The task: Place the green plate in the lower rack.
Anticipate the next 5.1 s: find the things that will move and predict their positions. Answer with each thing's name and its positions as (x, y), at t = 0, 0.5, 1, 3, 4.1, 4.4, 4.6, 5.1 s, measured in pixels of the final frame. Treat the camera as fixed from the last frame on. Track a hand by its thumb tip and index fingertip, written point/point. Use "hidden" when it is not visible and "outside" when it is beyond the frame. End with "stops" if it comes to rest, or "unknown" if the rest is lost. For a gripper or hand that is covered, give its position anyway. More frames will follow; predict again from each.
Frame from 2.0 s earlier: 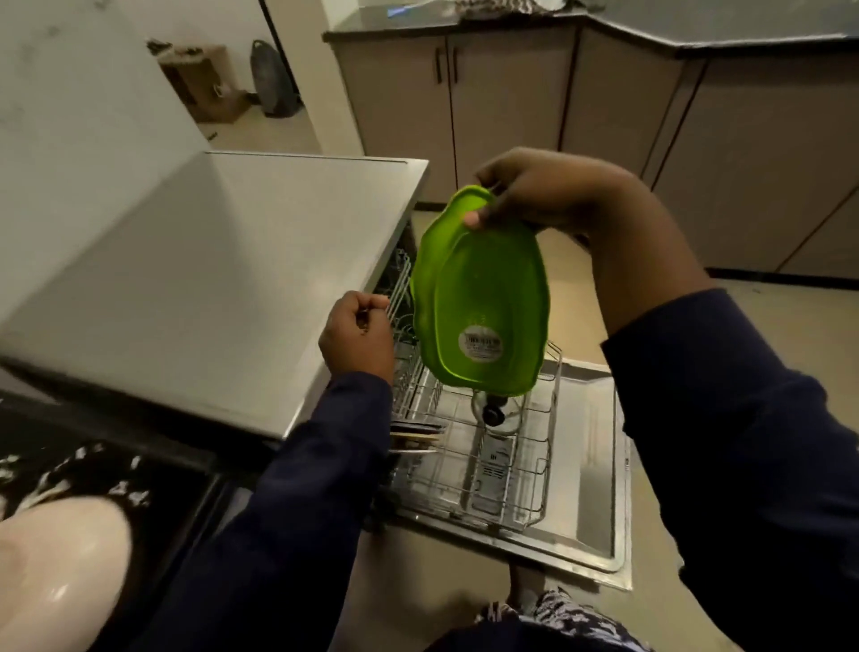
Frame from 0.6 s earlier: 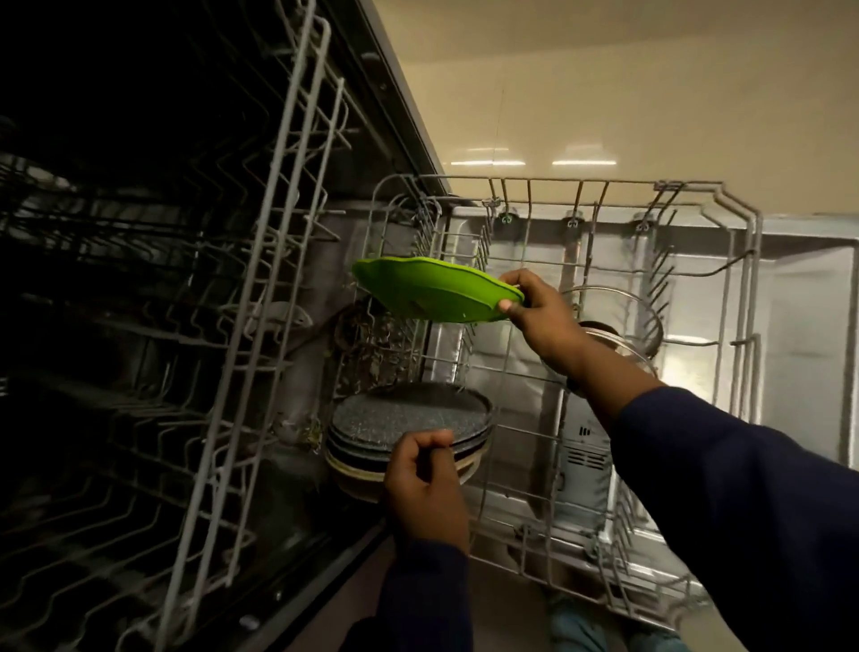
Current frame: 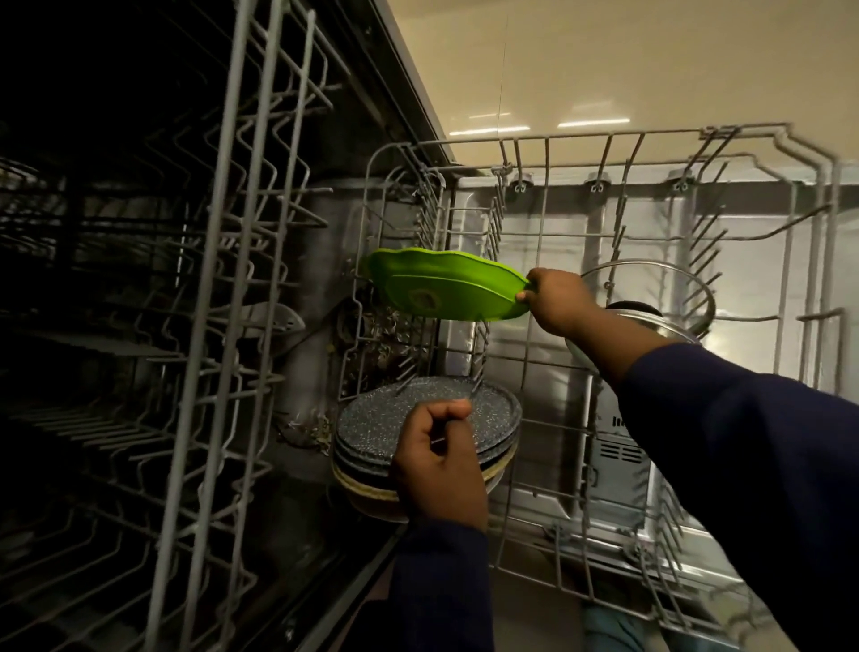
left hand: (456, 414)/(470, 411) (435, 398)/(449, 395) (387, 645)/(395, 636) unknown
right hand: (519, 288)/(528, 286) (515, 310)/(519, 270) (498, 464)/(490, 476) unknown

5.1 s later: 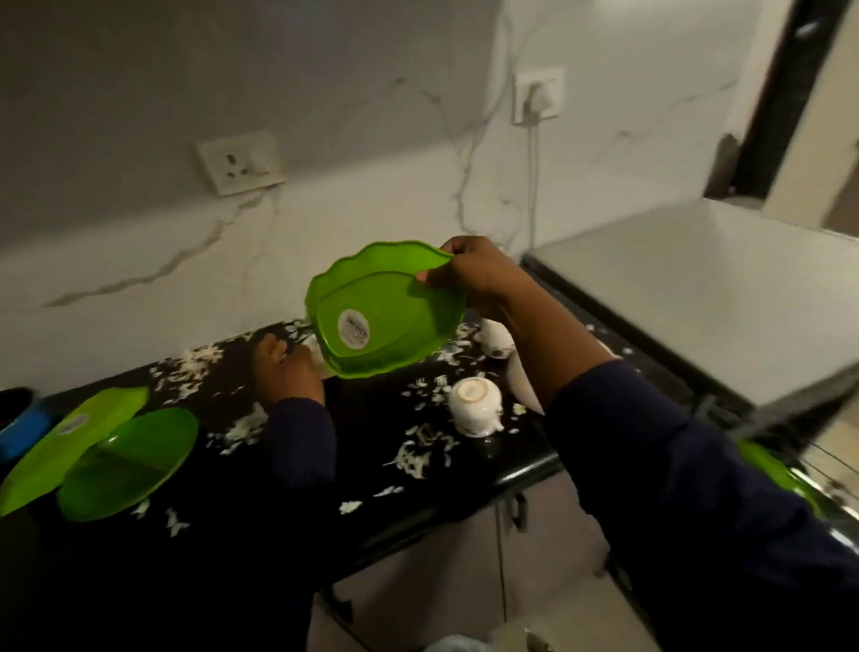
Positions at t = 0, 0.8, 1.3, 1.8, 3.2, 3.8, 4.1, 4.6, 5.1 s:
green scalloped oval plate: (385, 309) outside outside (852, 476) (804, 479) stops
left hand: (296, 349)/(276, 338) outside outside (798, 488)/(814, 485) outside (769, 323)/(753, 305) (461, 351)/(446, 338) (91, 488)/(88, 480) (26, 496)/(26, 499)
right hand: (418, 284)/(440, 272) outside outside outside outside (801, 293)/(800, 292) (542, 310)/(541, 304) (255, 386)/(244, 382) (160, 378)/(165, 381)

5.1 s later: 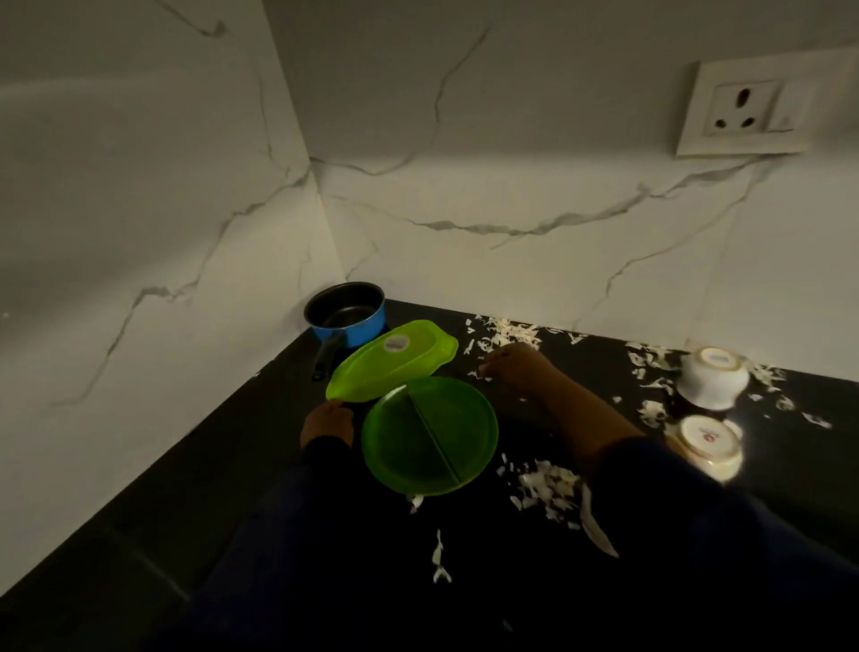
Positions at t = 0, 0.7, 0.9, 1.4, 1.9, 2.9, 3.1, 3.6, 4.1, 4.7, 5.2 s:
green scalloped oval plate: (392, 359) (406, 359) (408, 346) (538, 282) outside hidden hidden hidden hidden hidden hidden
left hand: (343, 412)/(341, 407) (353, 396)/(346, 378) (358, 395)/(343, 373) (366, 394)/(365, 376) (760, 600)/(756, 557) unknown
right hand: (486, 364)/(485, 365) (433, 324)/(454, 326) (432, 312)/(451, 320) (568, 281)/(590, 258) unknown

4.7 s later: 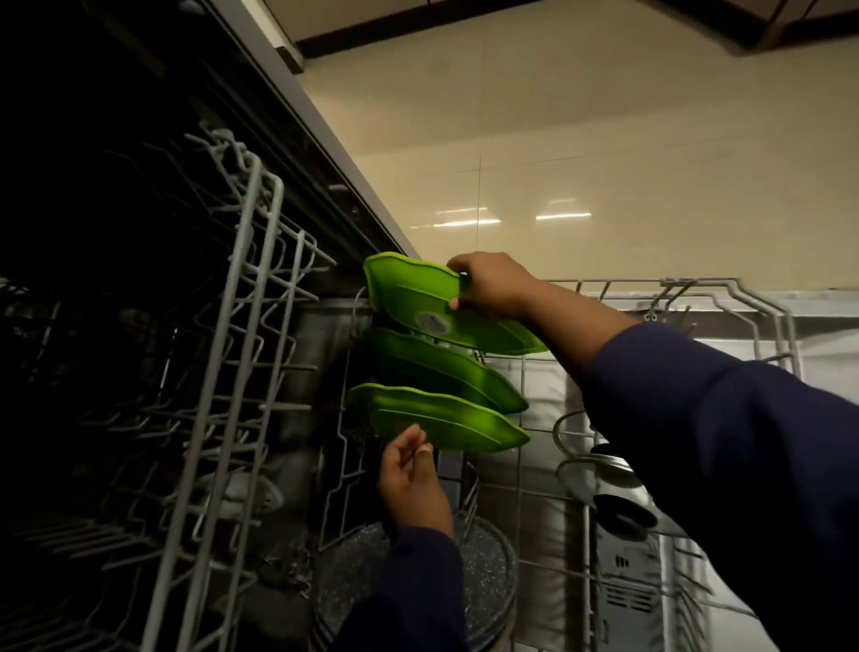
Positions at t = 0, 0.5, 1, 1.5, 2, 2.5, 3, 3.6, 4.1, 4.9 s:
left hand: (420, 445)/(413, 425) (417, 435)/(412, 416) (425, 432)/(420, 414) (407, 437)/(396, 411) unknown
right hand: (450, 302)/(445, 271) (435, 295)/(443, 273) (476, 325)/(457, 276) (491, 338)/(487, 294) unknown

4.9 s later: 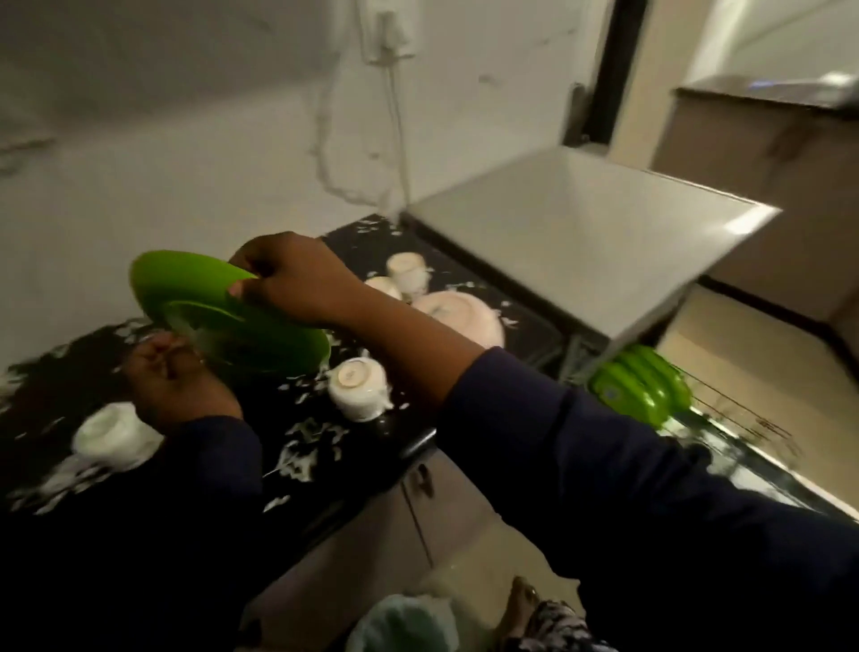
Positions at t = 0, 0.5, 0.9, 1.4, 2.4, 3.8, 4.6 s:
round green divided plate: (228, 313) (734, 264) outside (747, 457) (695, 485) hidden (713, 497)
upper dishwasher wire rack: (629, 324) (629, 324) (629, 324) (629, 324) (629, 324) (605, 324) (705, 372)
left hand: (176, 349)/(167, 334) (630, 251)/(631, 243) (802, 283)/(794, 280) (698, 402)/(700, 400) (672, 449)/(676, 450) (622, 331)/(621, 323) (709, 369)/(704, 362)
right hand: (229, 277)/(226, 266) (746, 222)/(732, 217) outside (750, 454)/(739, 452) (703, 498)/(698, 498) (625, 333)/(620, 341) (769, 424)/(772, 426)

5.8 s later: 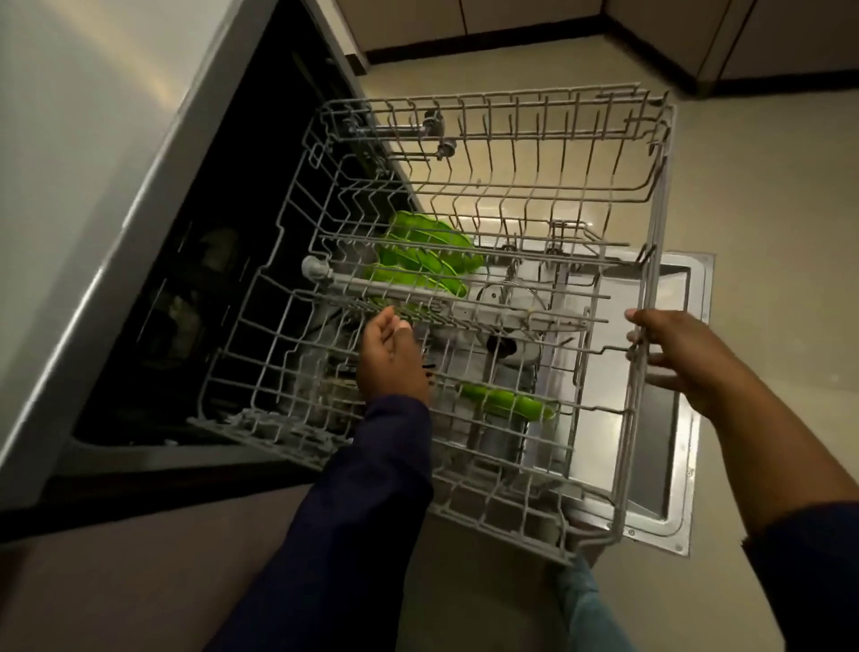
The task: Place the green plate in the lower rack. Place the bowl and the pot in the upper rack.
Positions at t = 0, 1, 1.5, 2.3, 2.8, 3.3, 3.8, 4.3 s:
pale pink bowl: hidden outside outside outside outside outside outside (389, 214)

